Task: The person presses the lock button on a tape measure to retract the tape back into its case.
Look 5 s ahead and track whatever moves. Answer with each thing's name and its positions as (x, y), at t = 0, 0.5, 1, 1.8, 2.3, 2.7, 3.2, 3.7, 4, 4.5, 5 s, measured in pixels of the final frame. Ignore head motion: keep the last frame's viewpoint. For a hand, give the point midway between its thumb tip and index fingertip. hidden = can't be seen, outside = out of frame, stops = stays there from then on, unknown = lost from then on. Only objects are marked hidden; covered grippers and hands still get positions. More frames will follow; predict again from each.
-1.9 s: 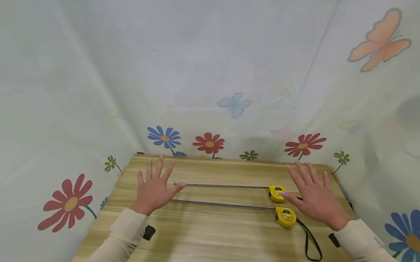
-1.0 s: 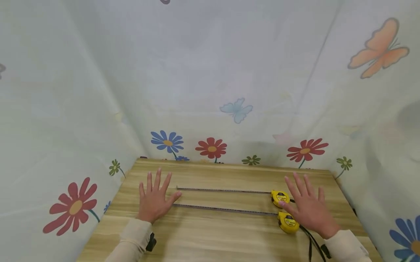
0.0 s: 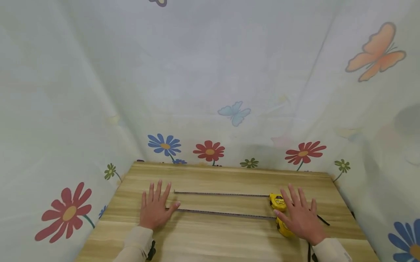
yellow tape measure: (284, 227) (284, 227) (284, 227) (282, 225) (286, 225) (290, 218) (297, 207) (304, 200) (307, 200) (305, 196) (306, 195)
left hand: (171, 191) (173, 196) (171, 201) (166, 205) (164, 205) (161, 199) (155, 189) (147, 178) (142, 173) (136, 171) (132, 169)
right hand: (270, 197) (271, 203) (269, 216) (271, 225) (272, 223) (275, 216) (279, 206) (284, 203) stops

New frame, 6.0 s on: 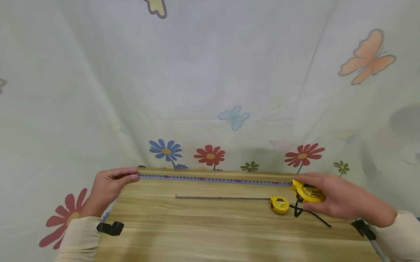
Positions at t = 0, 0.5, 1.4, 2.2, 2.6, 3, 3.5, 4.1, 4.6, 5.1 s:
yellow tape measure: (308, 192) (308, 191) (307, 190) (306, 190) (305, 190) (303, 189) (302, 188) (302, 187) (300, 186) (299, 186)
left hand: (137, 172) (140, 172) (140, 173) (143, 173) (144, 172) (144, 173) (145, 173) stops
right hand: (288, 192) (289, 191) (287, 190) (285, 189) (285, 189) (283, 189) (283, 188) (283, 187) (281, 187) (280, 187)

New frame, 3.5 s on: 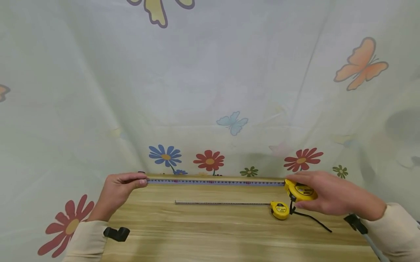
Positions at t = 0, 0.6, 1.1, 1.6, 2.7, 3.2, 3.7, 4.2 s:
yellow tape measure: (301, 191) (301, 191) (299, 190) (298, 189) (294, 189) (294, 189) (292, 188) (290, 187)
right hand: (282, 191) (283, 190) (280, 190) (279, 191) (276, 190) (275, 191) stops

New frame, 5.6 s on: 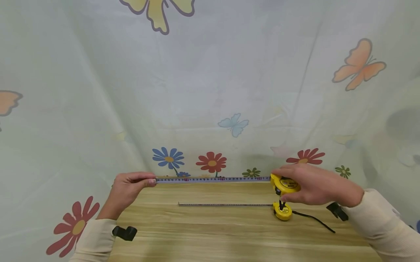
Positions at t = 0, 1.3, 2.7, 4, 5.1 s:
yellow tape measure: (286, 184) (282, 183) (279, 184) (275, 183) (274, 184)
right hand: (269, 188) (265, 186) (262, 186) (259, 185) (259, 185)

